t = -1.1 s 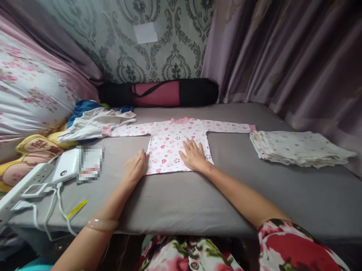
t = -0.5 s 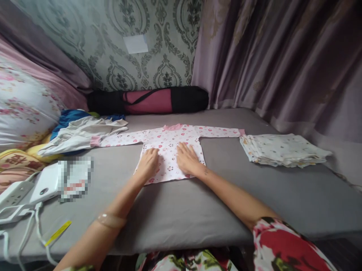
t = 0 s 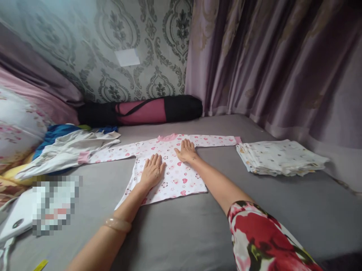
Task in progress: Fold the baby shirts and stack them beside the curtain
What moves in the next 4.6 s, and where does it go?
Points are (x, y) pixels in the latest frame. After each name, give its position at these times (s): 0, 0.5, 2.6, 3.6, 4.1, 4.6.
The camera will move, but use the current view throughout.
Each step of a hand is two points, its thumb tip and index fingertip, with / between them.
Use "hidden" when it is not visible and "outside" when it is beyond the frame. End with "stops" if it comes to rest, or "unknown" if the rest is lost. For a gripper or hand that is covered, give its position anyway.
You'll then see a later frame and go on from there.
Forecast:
white and pink patterned baby shirt: (168, 166) (168, 166) (173, 160) (170, 163) (167, 163) (167, 165)
left hand: (164, 164)/(160, 157) (164, 165)/(161, 157) (200, 147)/(194, 136) (157, 132)/(166, 136) (160, 135)/(159, 134) (150, 140)/(150, 139)
right hand: (175, 149)/(183, 141) (204, 137)/(206, 135) (220, 120)/(222, 119) (187, 128)/(181, 129) (208, 127)/(200, 126) (188, 137)/(188, 133)

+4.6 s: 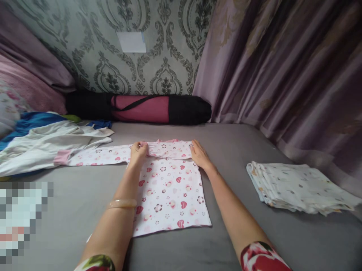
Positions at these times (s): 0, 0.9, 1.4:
left hand: (147, 144)/(147, 143) (140, 145)/(140, 139) (149, 150)/(151, 148)
right hand: (191, 146)/(191, 141) (183, 154)/(187, 145) (178, 150)/(186, 142)

